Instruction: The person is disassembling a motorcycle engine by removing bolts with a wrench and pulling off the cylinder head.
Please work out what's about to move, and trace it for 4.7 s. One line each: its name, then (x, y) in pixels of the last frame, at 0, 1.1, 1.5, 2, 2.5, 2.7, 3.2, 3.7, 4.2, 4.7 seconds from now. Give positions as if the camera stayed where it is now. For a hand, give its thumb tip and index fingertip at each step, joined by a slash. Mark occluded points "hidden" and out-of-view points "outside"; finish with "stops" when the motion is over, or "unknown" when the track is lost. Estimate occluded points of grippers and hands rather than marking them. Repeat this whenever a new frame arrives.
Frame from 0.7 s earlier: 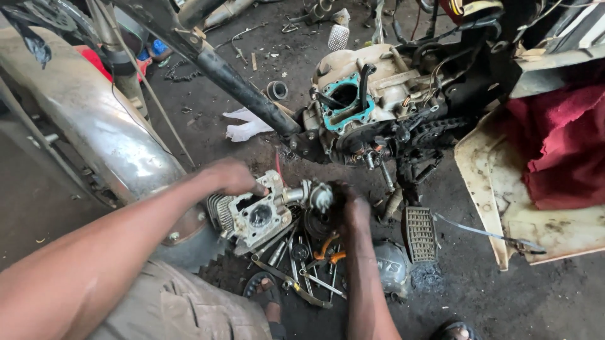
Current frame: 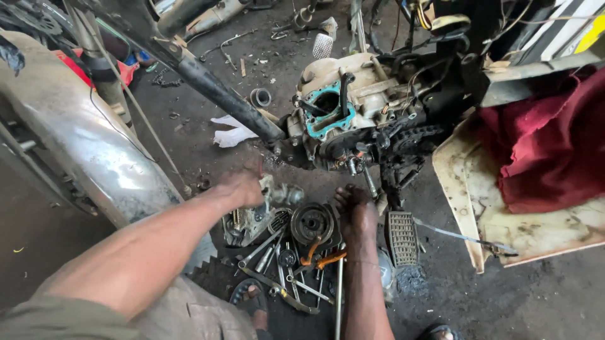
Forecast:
finned metal cylinder head: (253, 215) (294, 197) (291, 197) (285, 197) (276, 197) stops
left hand: (262, 198)/(250, 199) (293, 202)/(286, 193) (309, 222)/(300, 205) (321, 194)/(325, 158) (334, 153)/(333, 156) (342, 151)/(339, 161) (351, 146)/(350, 148) (350, 149)/(346, 147) (307, 114)/(303, 118) (299, 107)/(299, 104)
right hand: (357, 187)/(350, 184) (350, 190)/(343, 190) (345, 175)/(344, 174) (354, 162)/(350, 170) (357, 159)/(346, 174) (356, 161)/(347, 171) (356, 166)/(356, 173) (356, 155)/(345, 166) (349, 164)/(350, 177) (361, 161)/(333, 174)

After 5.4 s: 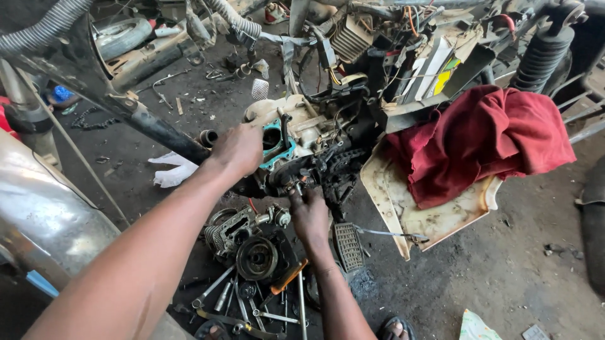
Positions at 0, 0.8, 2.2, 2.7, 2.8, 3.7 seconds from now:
right hand: (289, 194)/(289, 202) (292, 191)/(292, 199) (293, 191)/(288, 204) (305, 189)/(289, 201) (302, 187)/(291, 201) (295, 188)/(286, 201)

